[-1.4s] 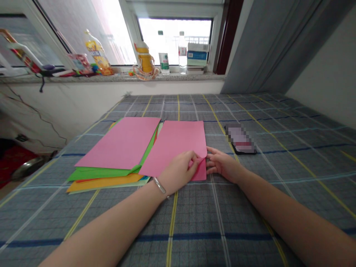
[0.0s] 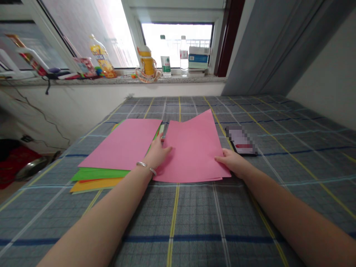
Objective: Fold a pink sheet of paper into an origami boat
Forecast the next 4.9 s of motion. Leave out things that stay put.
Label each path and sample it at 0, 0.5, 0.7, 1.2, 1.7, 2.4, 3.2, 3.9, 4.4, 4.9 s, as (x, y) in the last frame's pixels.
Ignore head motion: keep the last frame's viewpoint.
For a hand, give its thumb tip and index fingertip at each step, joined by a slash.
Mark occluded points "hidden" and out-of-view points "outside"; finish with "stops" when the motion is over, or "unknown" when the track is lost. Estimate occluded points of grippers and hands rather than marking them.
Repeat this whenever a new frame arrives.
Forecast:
pink paper sheet: (194, 148) (194, 151) (197, 152) (201, 155) (201, 155) (200, 155) (200, 156) (206, 155) (206, 158) (206, 158)
pink paper sheet: (170, 152) (164, 147) (151, 150) (144, 149) (140, 150) (134, 151) stops
left hand: (172, 147)/(164, 134) (157, 142)/(156, 141) (138, 145)/(138, 145) (121, 146)/(123, 143) (146, 141)/(143, 131) (167, 152)/(170, 144) (170, 156)/(183, 152) (186, 161)/(179, 169) (181, 154)/(179, 150) (184, 155)/(183, 146)
right hand: (213, 160)/(210, 155) (214, 159)/(209, 155) (215, 161)/(211, 158) (222, 160)/(221, 156) (220, 163)/(223, 163) (231, 163)/(217, 153) (227, 169)/(219, 169) (227, 159)/(236, 168) (223, 160)/(229, 163) (224, 157)/(229, 143)

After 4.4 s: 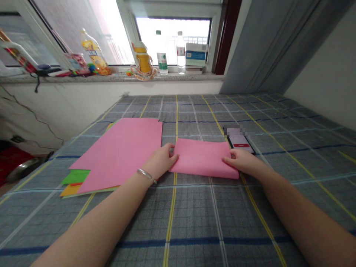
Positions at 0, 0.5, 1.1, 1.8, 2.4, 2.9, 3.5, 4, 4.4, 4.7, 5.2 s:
left hand: (178, 155)/(176, 150) (181, 155)/(180, 146) (183, 157)/(184, 146) (177, 145)/(174, 136) (179, 145)/(178, 143) (178, 144)/(176, 146) (179, 143)/(176, 140) (177, 143)/(174, 143) (177, 143)/(174, 136) (177, 144)/(174, 137) (175, 142)/(174, 140)
right hand: (221, 160)/(226, 162) (222, 156)/(226, 142) (217, 155)/(220, 141) (216, 149)/(219, 136) (221, 143)/(227, 146) (222, 141)/(225, 146) (223, 141)/(222, 139) stops

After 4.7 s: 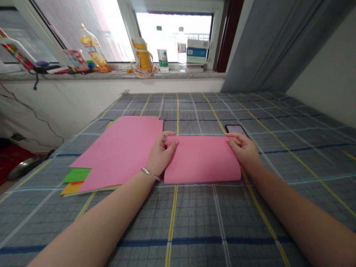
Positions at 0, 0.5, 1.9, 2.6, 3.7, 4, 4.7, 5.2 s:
left hand: (179, 143)/(175, 136) (176, 140)/(175, 138) (179, 143)/(185, 141) (190, 151)/(192, 148) (178, 148)/(177, 144) (175, 143)/(173, 144) (177, 140)/(176, 139) (177, 138)/(175, 138)
right hand: (226, 141)/(224, 137) (226, 141)/(224, 138) (215, 142)/(210, 143) (199, 158)/(199, 144) (197, 159)/(201, 142) (198, 156)/(201, 141) (208, 142)/(206, 140) (209, 140)/(208, 139)

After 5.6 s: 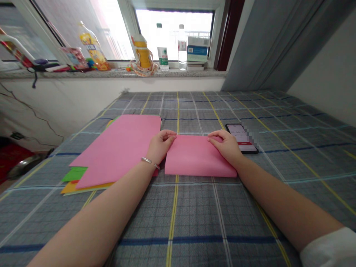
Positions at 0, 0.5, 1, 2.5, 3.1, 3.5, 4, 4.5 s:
left hand: (176, 137)/(176, 136) (173, 136)/(175, 135) (173, 136)/(175, 135) (183, 149)/(190, 147) (187, 151)/(189, 146) (194, 153)/(188, 148) (199, 160)/(192, 144) (202, 176)/(202, 149)
right hand: (209, 139)/(208, 137) (213, 139)/(212, 136) (214, 137)/(214, 135) (210, 143)/(203, 143) (200, 154)/(200, 143) (196, 156)/(201, 143) (195, 165)/(202, 142) (200, 176)/(201, 144)

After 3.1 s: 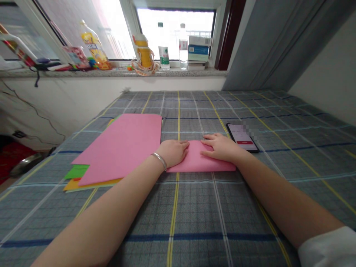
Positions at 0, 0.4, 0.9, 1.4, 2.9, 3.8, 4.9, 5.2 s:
pink paper sheet: (198, 156) (199, 157) (200, 158) (201, 158) (200, 157) (197, 149) (194, 143) (194, 142)
left hand: (188, 150)/(190, 145) (195, 152)/(189, 147) (200, 159)/(193, 143) (202, 174)/(203, 148) (196, 181)/(201, 160) (201, 171)/(199, 170) (198, 157)/(197, 157) (196, 155)/(197, 154)
right hand: (201, 153)/(201, 142) (197, 155)/(202, 142) (196, 164)/(203, 141) (201, 174)/(201, 143) (211, 177)/(204, 155) (208, 167)/(208, 168) (221, 156)/(219, 158) (229, 156)/(226, 156)

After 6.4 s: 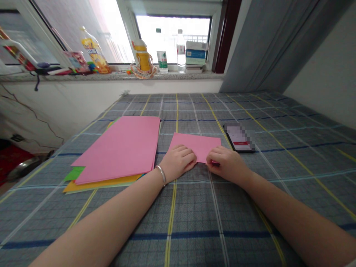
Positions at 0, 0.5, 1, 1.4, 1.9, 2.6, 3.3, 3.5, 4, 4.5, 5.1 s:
pink paper sheet: (196, 148) (203, 147) (204, 147) (203, 149) (202, 149) (202, 150) (202, 157) stops
left hand: (198, 161)/(193, 162) (189, 157)/(185, 160) (180, 157)/(177, 158) (175, 161)/(174, 162) (184, 163)/(189, 160) (172, 154)/(176, 149) (193, 157)/(198, 149) (197, 162)/(201, 147) (195, 158)/(198, 146) (188, 149)/(192, 145) (185, 145)/(184, 143)
right hand: (211, 162)/(211, 165) (223, 159)/(223, 161) (225, 159)/(225, 161) (225, 162)/(225, 163) (230, 164)/(217, 160) (224, 155)/(218, 156) (213, 159)/(211, 160) (212, 157)/(211, 158) (206, 155)/(207, 155) (214, 149)/(214, 145) (214, 146)/(215, 147)

